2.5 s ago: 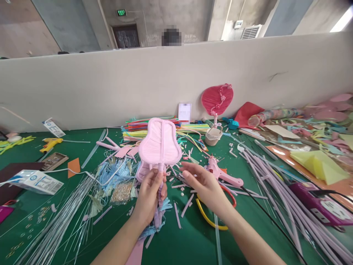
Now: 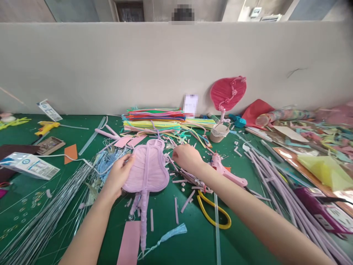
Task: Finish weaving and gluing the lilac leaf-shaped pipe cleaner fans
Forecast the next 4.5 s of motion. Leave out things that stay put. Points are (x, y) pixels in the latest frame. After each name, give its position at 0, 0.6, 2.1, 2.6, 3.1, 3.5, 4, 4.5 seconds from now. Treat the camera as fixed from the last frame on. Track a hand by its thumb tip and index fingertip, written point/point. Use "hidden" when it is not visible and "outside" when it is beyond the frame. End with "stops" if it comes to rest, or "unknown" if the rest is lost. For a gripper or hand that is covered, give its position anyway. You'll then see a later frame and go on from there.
large lilac leaf-shaped fan with blue tassel: (146, 174) (155, 178) (155, 180) stops
left hand: (138, 154)/(138, 157) (144, 158)/(145, 158) (147, 163)/(143, 164) (146, 162)/(144, 163) (147, 162)/(144, 162) (145, 160)/(144, 157) (204, 193)/(201, 201) (144, 189)/(143, 198)
right hand: (175, 157)/(175, 158) (176, 145)/(175, 146) (197, 142)/(189, 145) (208, 163)/(206, 166) (224, 191)/(220, 192) (219, 189)/(222, 195) (210, 195)/(214, 204) (239, 178)/(240, 177)

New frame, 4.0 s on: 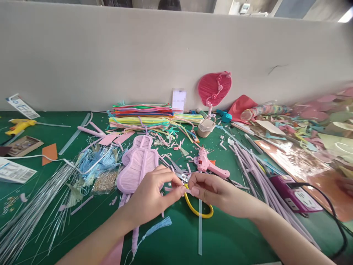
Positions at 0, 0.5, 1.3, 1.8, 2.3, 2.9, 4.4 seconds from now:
large lilac leaf-shaped fan with blue tassel: (139, 175) (139, 175) (145, 173) (149, 166) (164, 158) (167, 158) (160, 166)
small lilac leaf-shaped fan: (138, 149) (138, 149) (138, 149) (129, 158) (130, 152) (132, 148) (132, 148)
left hand: (185, 187)/(182, 194) (126, 187)/(126, 196) (106, 213)/(105, 223) (116, 201)/(122, 185) (97, 178)/(99, 169) (131, 178)/(130, 183) (126, 167)/(126, 171)
right hand: (189, 188)/(194, 197) (219, 170)/(220, 169) (149, 208)/(148, 213) (160, 196)/(158, 196) (172, 191)/(169, 191) (176, 192)/(172, 192) (161, 188)/(159, 182)

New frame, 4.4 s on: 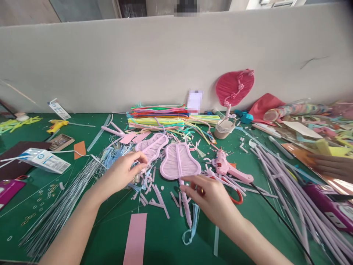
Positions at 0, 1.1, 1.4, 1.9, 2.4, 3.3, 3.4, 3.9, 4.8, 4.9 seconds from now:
short lilac pipe cleaner piece: hidden hidden (181, 172) (183, 183) (184, 174) (183, 182) (182, 179) (182, 176) stops
left hand: (148, 163)/(148, 168) (170, 172)/(175, 176) (168, 169)/(175, 169) (177, 178)/(181, 181) (181, 174)/(181, 183) (178, 179)/(183, 183) (176, 176)/(181, 181) (179, 176)/(180, 184) stops
right hand: (182, 186)/(179, 181) (176, 193)/(179, 193) (180, 179)/(183, 175) (184, 189)/(187, 194) (187, 168)/(187, 176) (188, 188)/(184, 190) (186, 183)/(184, 186) (183, 173)/(181, 180) (188, 174)/(187, 179) (186, 173)/(186, 179)

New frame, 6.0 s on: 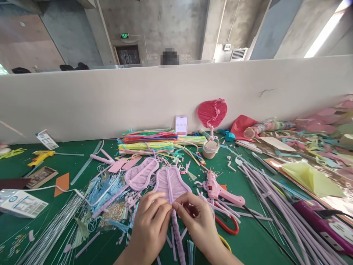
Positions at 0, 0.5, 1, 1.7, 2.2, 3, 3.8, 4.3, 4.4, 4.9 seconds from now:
short lilac pipe cleaner piece: (173, 206) (171, 218) (171, 208) (169, 205) (171, 217) (174, 205) stops
left hand: (166, 207)/(172, 209) (162, 210)/(168, 219) (164, 209)/(168, 215) (164, 202)/(165, 204) (167, 207)/(171, 214) (174, 203)/(172, 205) (170, 210)/(170, 200) (170, 205)/(172, 203) stops
right hand: (173, 202)/(175, 210) (172, 223)/(173, 226) (170, 208)/(175, 215) (172, 202)/(172, 211) (171, 218)/(176, 228) (174, 205)/(174, 212) (176, 200)/(178, 206) (186, 217)/(182, 218) (186, 216)/(182, 217) (175, 207)/(172, 204)

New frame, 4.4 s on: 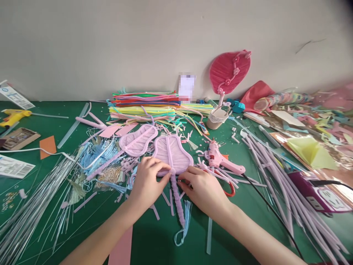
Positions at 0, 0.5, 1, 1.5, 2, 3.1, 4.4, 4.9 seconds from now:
large lilac leaf-shaped fan with blue tassel: (171, 156) (171, 156) (171, 156) (171, 156) (170, 155) (170, 153) (163, 152) (165, 150)
left hand: (169, 171)/(170, 171) (168, 173)/(170, 170) (167, 173)/(170, 171) (170, 173)/(172, 169) (156, 172)/(164, 163) (153, 153)/(152, 146) (149, 149)/(149, 143) (148, 149)/(147, 142)
right hand: (183, 181)/(179, 182) (173, 173)/(170, 170) (176, 171)/(171, 171) (176, 172)/(171, 172) (183, 171)/(178, 168) (172, 171)/(172, 168) (179, 183)/(177, 183) (195, 159)/(194, 151)

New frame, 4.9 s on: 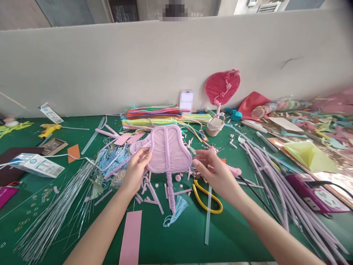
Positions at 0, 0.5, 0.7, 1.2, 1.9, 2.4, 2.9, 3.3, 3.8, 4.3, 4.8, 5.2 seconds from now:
large lilac leaf-shaped fan with blue tassel: (168, 153) (173, 171) (171, 170) (167, 172) (153, 151) (154, 154) (157, 156) (160, 156) (165, 158) (166, 158) (165, 158) (160, 155)
left hand: (154, 153)/(154, 148) (140, 149)/(134, 134) (151, 153)/(151, 146) (163, 157)/(165, 153) (152, 155)/(150, 148) (147, 154)/(147, 151) (147, 151)/(148, 151) (150, 151)/(153, 150) (156, 153)/(160, 152) (157, 154)/(161, 151) (155, 152)/(161, 150) (150, 150)/(155, 148)
right hand: (192, 160)/(193, 154) (180, 158)/(174, 155) (178, 158)/(172, 156) (174, 160)/(168, 157) (188, 165)/(188, 167) (186, 185)/(180, 184) (185, 180)/(180, 181) (184, 174)/(180, 169) (172, 172)/(167, 165) (172, 172)/(168, 172) (175, 172)/(173, 172) (196, 183)/(189, 182)

